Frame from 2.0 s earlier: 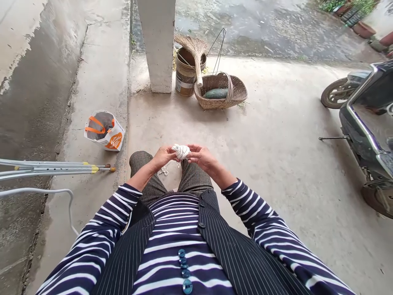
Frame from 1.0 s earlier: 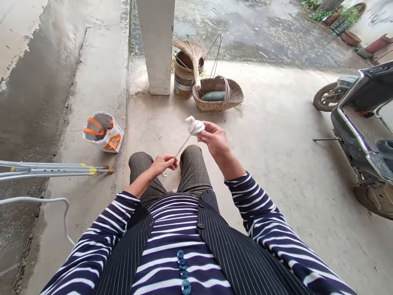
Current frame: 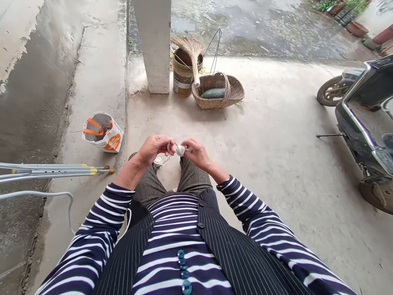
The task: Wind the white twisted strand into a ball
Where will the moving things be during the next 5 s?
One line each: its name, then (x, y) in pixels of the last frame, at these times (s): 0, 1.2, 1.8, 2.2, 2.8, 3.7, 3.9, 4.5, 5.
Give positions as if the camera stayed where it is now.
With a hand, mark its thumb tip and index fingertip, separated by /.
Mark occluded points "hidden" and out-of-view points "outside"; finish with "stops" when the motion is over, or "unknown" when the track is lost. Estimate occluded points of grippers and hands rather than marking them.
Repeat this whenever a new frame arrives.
ball of white twisted strand: (180, 150) (196, 126) (265, 69) (229, 95) (227, 87) (195, 120) (195, 128) (186, 149) (186, 155)
left hand: (172, 140)/(173, 146) (176, 155)/(178, 157) (172, 157)/(172, 160) (165, 139)/(169, 134) (179, 155)/(180, 161) (189, 123)/(189, 131) (184, 124)/(185, 134) (185, 143)/(183, 148) (183, 149)/(181, 154)
right hand: (185, 153)/(181, 149) (195, 133)/(195, 125) (261, 77)/(260, 72) (226, 103)/(227, 92) (227, 92)/(230, 85) (197, 126)/(193, 113) (197, 136)/(191, 114) (191, 153)/(185, 142) (190, 160)/(187, 149)

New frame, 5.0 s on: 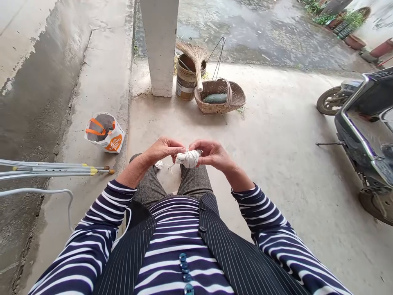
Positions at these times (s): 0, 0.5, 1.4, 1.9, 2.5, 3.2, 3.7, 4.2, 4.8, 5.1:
ball of white twisted strand: (189, 158) (186, 163) (186, 162) (184, 163) (193, 158) (194, 164) (187, 170) (190, 159) (189, 163) (191, 163)
left hand: (186, 152)/(184, 157) (185, 154)/(182, 158) (173, 153)/(167, 159) (178, 156)/(176, 160) (182, 152)/(176, 164) (184, 163)/(183, 169) (182, 165)/(177, 172) (182, 168)/(180, 173) (188, 158)/(184, 161) (184, 156)/(184, 158)
right hand: (194, 164)/(190, 152) (188, 166)/(187, 159) (189, 166)/(188, 159) (187, 166)/(185, 159) (199, 163)/(196, 153) (200, 168)/(196, 157) (191, 172)/(187, 164) (195, 164)/(191, 153) (192, 168)/(190, 158) (194, 168)/(192, 158)

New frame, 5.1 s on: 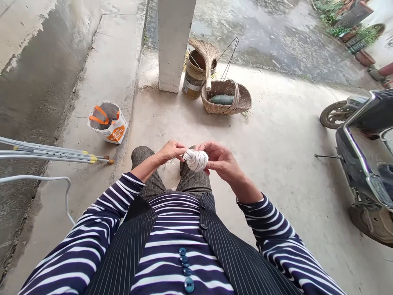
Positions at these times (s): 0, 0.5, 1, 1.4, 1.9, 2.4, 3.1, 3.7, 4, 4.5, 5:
ball of white twisted strand: (196, 160) (204, 158) (202, 150) (201, 144) (214, 128) (205, 133) (202, 129) (204, 128) (202, 130) (189, 143) (184, 150)
right hand: (201, 164)/(199, 154) (210, 163)/(205, 153) (207, 156)/(204, 145) (210, 148)/(208, 137) (217, 134)/(220, 127) (209, 137)/(212, 130) (203, 134)/(203, 128) (203, 133)/(203, 128) (201, 134)/(205, 128) (193, 144)/(187, 140) (190, 151)/(179, 147)

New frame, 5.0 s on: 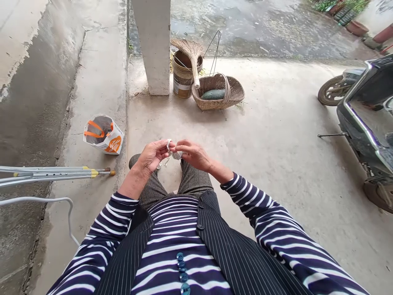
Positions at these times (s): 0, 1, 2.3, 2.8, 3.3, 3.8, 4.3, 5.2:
ball of white twisted strand: (177, 153) (176, 161) (176, 166) (177, 164) (178, 162) (179, 155) (179, 151) (185, 142)
left hand: (171, 142)/(172, 144) (172, 158)/(174, 155) (173, 160)/(172, 165) (176, 155)/(176, 157) (175, 156)/(176, 158) (178, 161)/(180, 164) (174, 153)/(175, 152) (175, 148)/(172, 156)
right hand: (183, 153)/(171, 151) (179, 166)/(173, 157) (180, 170)/(174, 162) (180, 168)/(175, 159) (180, 166)/(176, 157) (182, 161)/(176, 151) (181, 156)/(177, 146) (186, 148)/(181, 138)

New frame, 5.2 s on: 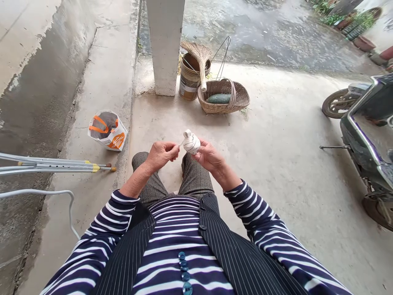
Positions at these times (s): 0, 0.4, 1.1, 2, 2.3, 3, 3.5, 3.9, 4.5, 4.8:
ball of white twisted strand: (192, 143) (188, 149) (240, 103) (218, 117) (197, 124) (201, 126) (191, 135) (194, 129) (199, 126) (201, 127)
left hand: (182, 148)/(177, 156) (184, 152)/(182, 157) (168, 154)/(165, 159) (163, 141)/(163, 139) (182, 138)/(182, 131) (173, 142)/(173, 138) (190, 138)/(189, 137) (192, 140)/(189, 142) (190, 149)/(188, 154) (185, 153)/(186, 154)
right hand: (192, 149)/(188, 139) (191, 154)/(185, 142) (237, 111)/(239, 97) (220, 124)/(217, 107) (198, 129)/(196, 119) (201, 131)/(200, 122) (192, 140)/(189, 131) (194, 135)/(193, 126) (199, 132)/(197, 125) (201, 132)/(199, 125)

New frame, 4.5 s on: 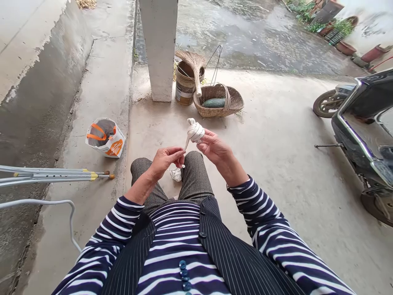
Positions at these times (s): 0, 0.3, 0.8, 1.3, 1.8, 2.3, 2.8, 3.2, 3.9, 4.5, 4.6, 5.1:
ball of white twisted strand: (195, 131) (197, 132) (197, 132) (196, 141) (181, 155) (183, 146) (180, 149) (195, 136) (181, 148) (184, 149) (185, 148) (196, 124)
left hand: (188, 153)/(186, 158) (183, 158)/(184, 159) (182, 152)/(183, 157) (181, 154)/(177, 162) (186, 167)/(183, 175) (185, 160)/(185, 169) unknown
right hand: (195, 136)/(194, 130) (197, 137)/(195, 130) (198, 140)/(195, 130) (200, 147)/(192, 135) (186, 154)/(177, 150) (188, 147)/(179, 142) (185, 154)/(179, 144) (195, 140)/(195, 130) (182, 153)/(181, 142) (185, 154)/(184, 144) (185, 153)/(185, 142) (195, 131)/(192, 114)

